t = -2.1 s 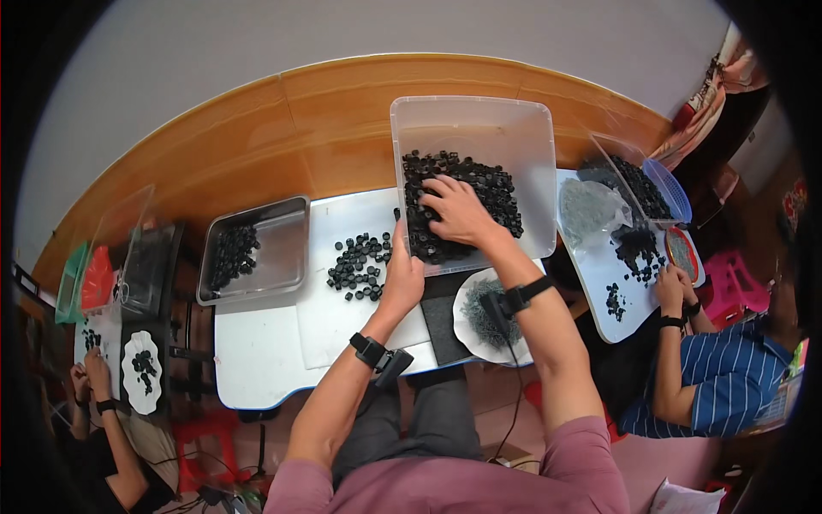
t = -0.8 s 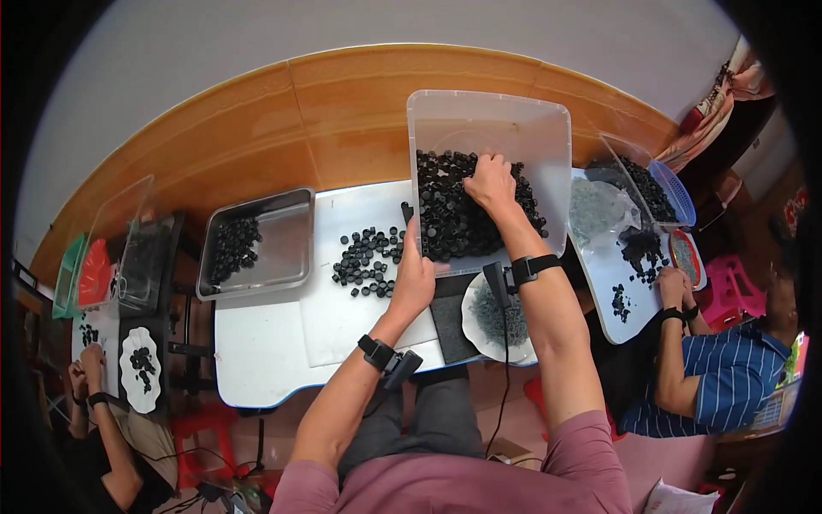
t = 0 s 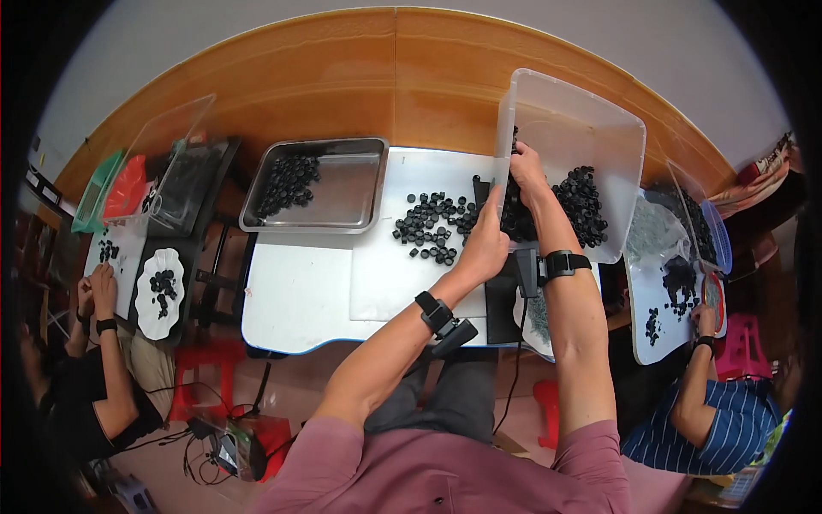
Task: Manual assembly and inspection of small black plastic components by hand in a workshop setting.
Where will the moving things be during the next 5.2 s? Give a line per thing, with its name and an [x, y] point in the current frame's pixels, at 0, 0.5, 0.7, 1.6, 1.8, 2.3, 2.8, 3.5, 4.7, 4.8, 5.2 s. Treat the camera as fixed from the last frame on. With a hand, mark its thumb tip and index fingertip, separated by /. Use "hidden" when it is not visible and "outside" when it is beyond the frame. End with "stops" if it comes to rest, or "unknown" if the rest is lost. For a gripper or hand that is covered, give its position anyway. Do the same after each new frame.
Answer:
large clear plastic bin: [565, 170] [573, 172] [571, 174] [559, 181] stops
handful of black plastic wheels: [516, 157] [540, 174] [554, 181] [577, 169] [575, 166] [559, 153] [428, 245] [429, 243] [423, 248] [423, 248] hidden
left hand: [495, 233]/[496, 186] [511, 240]/[504, 192] unknown
right hand: [500, 159]/[499, 149] [536, 158]/[539, 151] [549, 162]/[553, 157] [573, 148]/[576, 147] [572, 146]/[574, 145] [550, 128]/[554, 127] [421, 228]/[427, 217] [425, 243]/[421, 227] [422, 293]/[419, 280] [431, 289]/[429, 279] [413, 278]/[424, 269]

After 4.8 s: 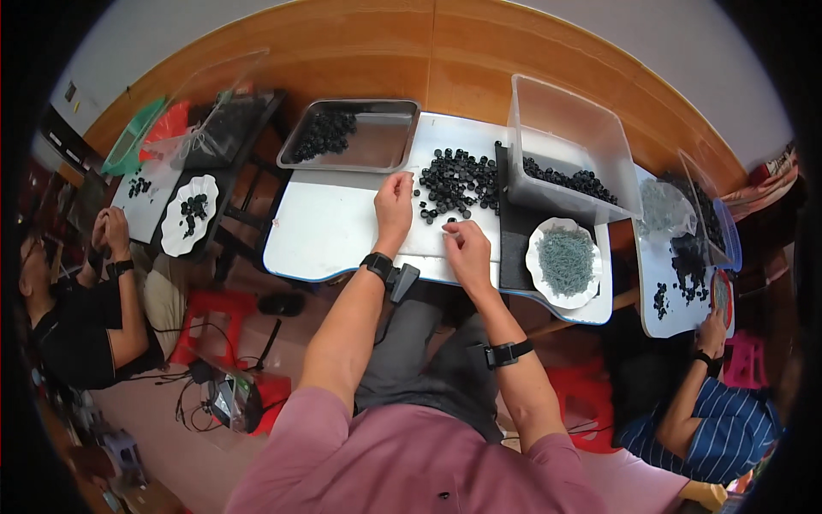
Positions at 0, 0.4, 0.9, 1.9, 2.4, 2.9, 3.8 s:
small black plastic wheel: [452, 221] [438, 221] [500, 243] [638, 377] [695, 396] [522, 301] [452, 229]
left hand: [408, 178]/[410, 176] [417, 197]/[423, 191] [418, 188]/[427, 183] [420, 187]/[428, 184] [414, 188]/[422, 185] [420, 200]/[426, 196] [443, 229]/[447, 224]
right hand: [447, 236]/[446, 226] [431, 226]/[442, 219] [499, 252]/[507, 242] [630, 381]/[647, 368] [687, 401]/[708, 388] [522, 311]/[528, 294] [453, 237]/[456, 225]

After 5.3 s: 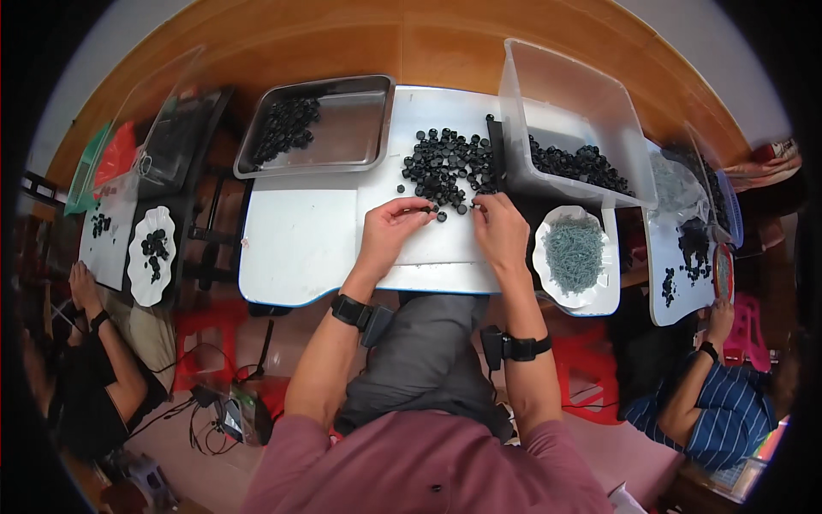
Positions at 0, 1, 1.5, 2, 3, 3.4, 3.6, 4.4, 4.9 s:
thin metal axle pin: hidden hidden hidden hidden hidden [573, 255] [505, 221] [436, 215] [441, 216]
right hand: [476, 210]/[476, 203] outside [591, 269]/[593, 263] [572, 256]/[575, 251] [569, 263]/[572, 258] [573, 258]/[576, 256] [517, 235]/[511, 221] [444, 220]/[441, 210] [450, 213]/[448, 207]

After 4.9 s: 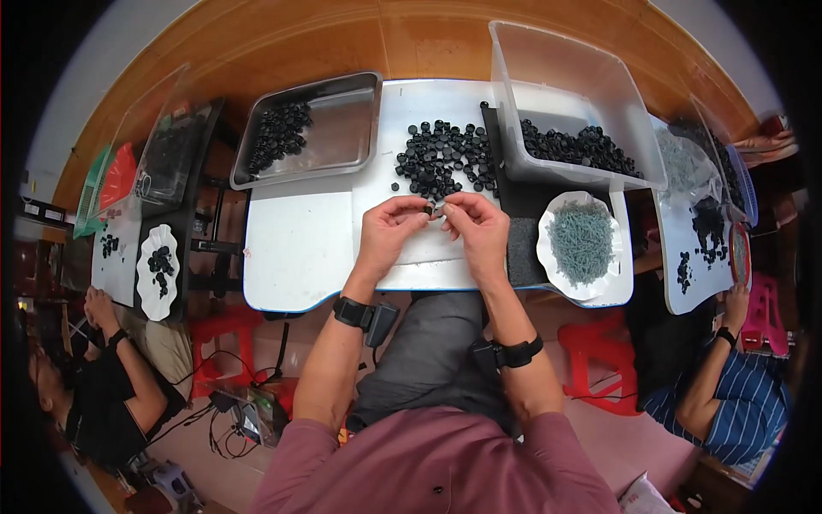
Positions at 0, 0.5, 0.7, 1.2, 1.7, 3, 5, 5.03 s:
small black plastic wheel: [428, 209] [428, 209] [430, 210] [430, 212] [428, 209] [435, 209] [456, 215] [457, 214]
right hand: [446, 206]/[444, 201] [439, 208]/[438, 204] [439, 214]/[439, 208] [438, 217]/[436, 205] [433, 221]/[433, 208] [434, 216]/[437, 206] [457, 219]/[459, 208] [456, 219]/[459, 208]

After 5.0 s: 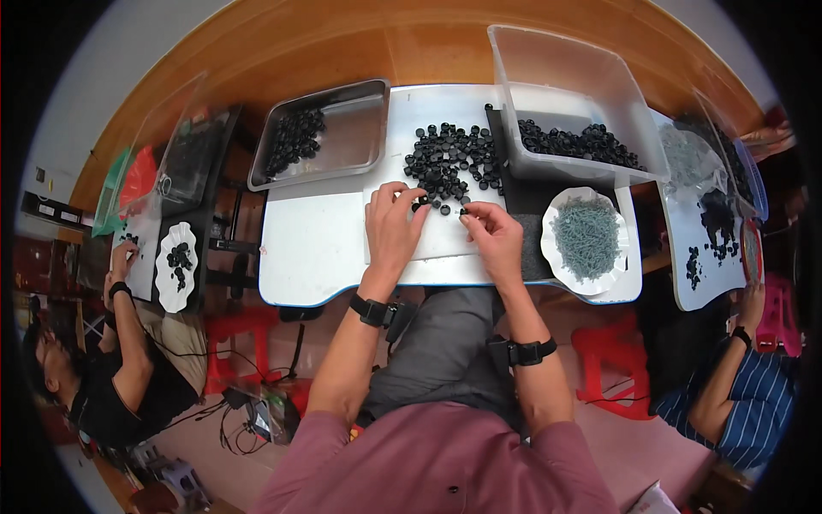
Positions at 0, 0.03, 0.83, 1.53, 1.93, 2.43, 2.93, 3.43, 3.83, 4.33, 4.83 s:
small black plastic wheel: [423, 200] [424, 200] [450, 217] [452, 218] [452, 216] [454, 214] [453, 214] stops
left hand: [427, 208]/[421, 192] [427, 207]/[421, 191] [452, 225]/[450, 208] stops

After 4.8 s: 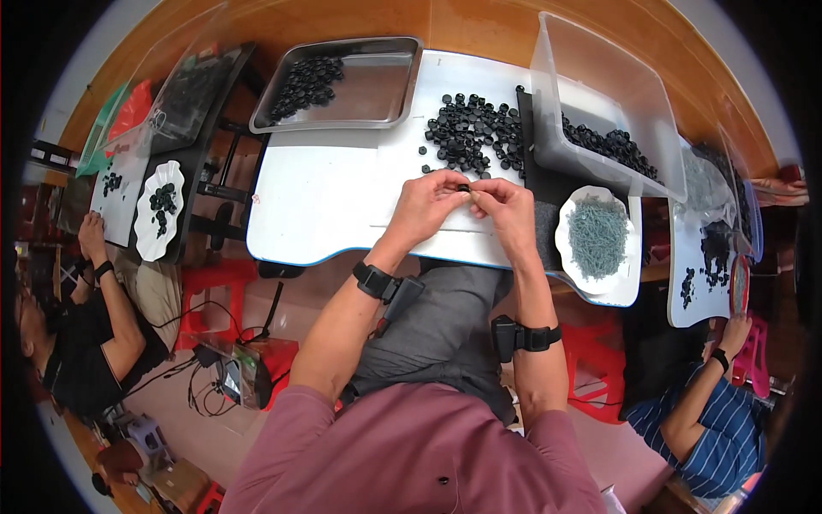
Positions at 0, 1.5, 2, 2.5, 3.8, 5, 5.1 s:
small black plastic wheel: hidden [405, 163] [420, 167] [445, 188] [449, 187] [459, 198] [461, 199]
thin metal axle pin: hidden hidden hidden hidden [594, 246] [466, 199] [467, 201]
left hand: [465, 195]/[464, 183] [414, 174]/[416, 153] [422, 175]/[422, 161] [449, 193]/[449, 180] [449, 194]/[448, 179] [457, 205]/[458, 192] [458, 206]/[459, 192]
right hand: [474, 193]/[469, 189] [478, 192]/[476, 188] [480, 194]/[477, 189] [488, 201]/[488, 194] [599, 249]/[601, 245] [476, 201]/[476, 194] [475, 201]/[475, 194]

